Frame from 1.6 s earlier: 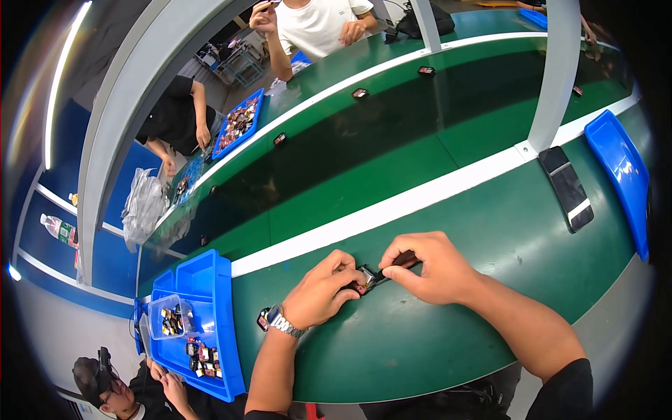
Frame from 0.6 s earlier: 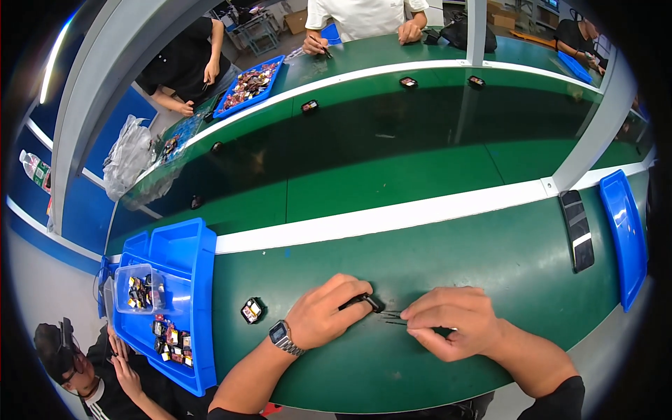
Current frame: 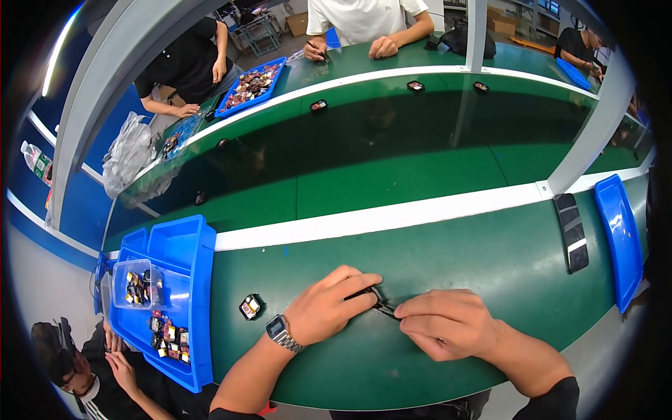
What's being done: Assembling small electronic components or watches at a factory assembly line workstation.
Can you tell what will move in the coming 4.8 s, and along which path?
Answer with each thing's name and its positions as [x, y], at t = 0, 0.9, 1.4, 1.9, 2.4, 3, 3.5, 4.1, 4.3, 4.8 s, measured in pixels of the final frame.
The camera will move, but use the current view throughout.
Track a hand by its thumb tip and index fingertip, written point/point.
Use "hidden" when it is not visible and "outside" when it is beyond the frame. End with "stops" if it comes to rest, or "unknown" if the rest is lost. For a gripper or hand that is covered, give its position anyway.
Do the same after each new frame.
black open smartwatch case: [374, 296] [387, 303] [401, 307] [396, 302] [418, 308] [564, 251] [641, 243] hidden hidden hidden
black metal tweezers: [395, 313] [420, 291] [424, 279] [427, 299] [408, 270] hidden hidden [640, 246] [642, 268] [576, 276]
left hand: [356, 302]/[371, 298] [367, 317]/[378, 275] [368, 324]/[365, 291] [383, 318]/[383, 284] [377, 307]/[379, 283] [375, 296]/[382, 279] [362, 292]/[368, 282] [356, 288]/[359, 277] [364, 290]/[369, 278] [401, 335]/[402, 323]
right hand: [410, 323]/[408, 325] [416, 296]/[416, 291] [405, 289]/[407, 284] [426, 302]/[428, 296] [404, 273]/[402, 271] [557, 239]/[545, 242] [640, 243]/[638, 246] [640, 244]/[640, 242] [639, 265]/[639, 262] [571, 267]/[572, 261]

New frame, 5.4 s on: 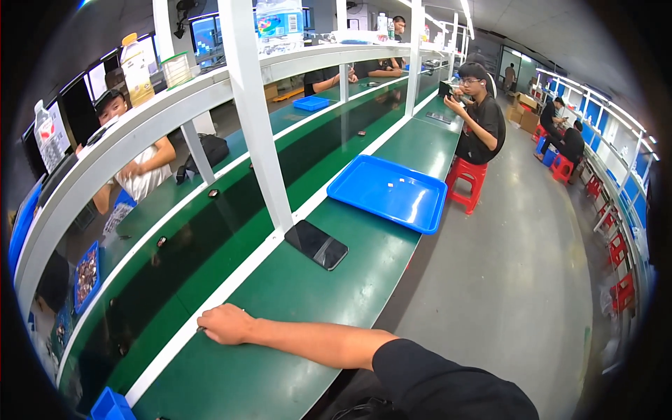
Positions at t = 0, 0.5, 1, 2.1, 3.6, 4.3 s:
black open smartwatch case: [186, 391] [209, 361] [209, 355] [201, 347] [200, 345] hidden
black metal tweezers: [210, 325] [213, 323] [210, 331] [230, 329] [227, 331] [222, 314]
left hand: outside/[157, 419] [216, 373]/[201, 351] [223, 367]/[203, 346] [223, 360]/[196, 334] [212, 355]/[201, 332] unknown
right hand: [209, 332]/[206, 326] [209, 331]/[207, 325] [211, 337]/[209, 330] [218, 340]/[215, 333] [222, 342]/[222, 336] [215, 324]/[215, 325]

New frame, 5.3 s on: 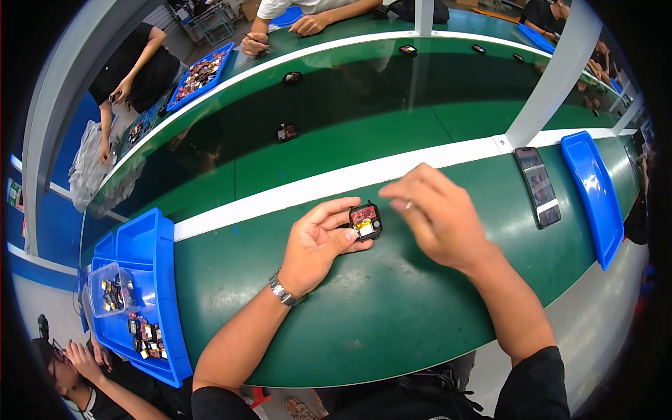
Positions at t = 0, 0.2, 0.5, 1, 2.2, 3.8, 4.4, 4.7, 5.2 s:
black open smartwatch case: [365, 222] [367, 226] [369, 231] [361, 237] [355, 234] [371, 227] [347, 242] [356, 243] [627, 204]
black metal tweezers: [410, 205] [393, 229] [382, 241] [403, 219] [395, 221] [390, 233] [380, 218] [388, 219] [585, 210]
left hand: [353, 231]/[355, 199] [356, 235]/[358, 202] [357, 237]/[359, 207] [352, 237]/[355, 209] [349, 235]/[351, 209] [363, 231]/[366, 206] [339, 224]/[343, 205] [338, 230]/[339, 197] [322, 251]/[329, 239]
right hand: [399, 205]/[394, 193] [377, 228]/[375, 213] [380, 231]/[377, 220] [369, 233]/[372, 221] [364, 233]/[367, 221] [367, 239]/[374, 225] [350, 229]/[350, 219] [353, 228]/[355, 215] [627, 202]/[625, 205]

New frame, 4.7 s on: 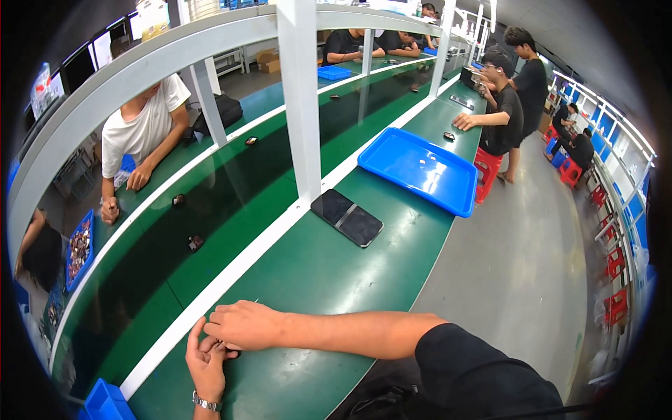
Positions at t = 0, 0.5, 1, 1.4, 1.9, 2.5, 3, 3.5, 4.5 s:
black open smartwatch case: [230, 348] [467, 143] [455, 117] [455, 117] [455, 117] [455, 117] hidden hidden hidden
black open smartwatch case: [448, 135] [448, 135] [448, 135] [445, 132] [411, 135] [197, 369] [208, 359] [203, 357] [210, 366]
black metal tweezers: [243, 319] [426, 185] [477, 141] [447, 135] hidden hidden [215, 352] [221, 340] [251, 318]
left hand: [218, 344]/[206, 321] [218, 364]/[217, 353] [209, 375]/[208, 369] [216, 369]/[216, 362] [224, 358]/[228, 351] [185, 368]/[194, 356] [202, 363]/[209, 346] [200, 365]/[201, 349] [215, 367]/[211, 346]
right hand: [224, 338]/[218, 328] [463, 143]/[464, 146] [466, 138]/[468, 142] [436, 142]/[448, 141] [381, 167]/[384, 149] [209, 381]/[189, 356] [219, 358]/[198, 344] [216, 349]/[214, 341] [223, 360]/[212, 353]

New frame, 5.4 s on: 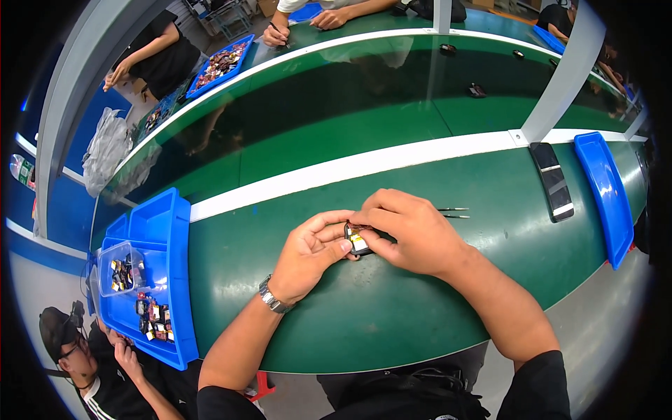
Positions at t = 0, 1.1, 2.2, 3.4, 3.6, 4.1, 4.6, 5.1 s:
left hand: [348, 242]/[354, 214] [344, 231]/[349, 228] [345, 236]/[348, 224] [353, 252]/[347, 220] [351, 251]/[346, 220] [345, 239]/[347, 231] [344, 242]/[343, 231] [342, 242]/[342, 232]
right hand: [366, 234]/[360, 223] [365, 234]/[367, 229] [361, 238]/[358, 232] [362, 243]/[352, 224] [361, 243]/[358, 233] [363, 239]/[361, 232] [360, 242]/[357, 236] [360, 244]/[357, 237]

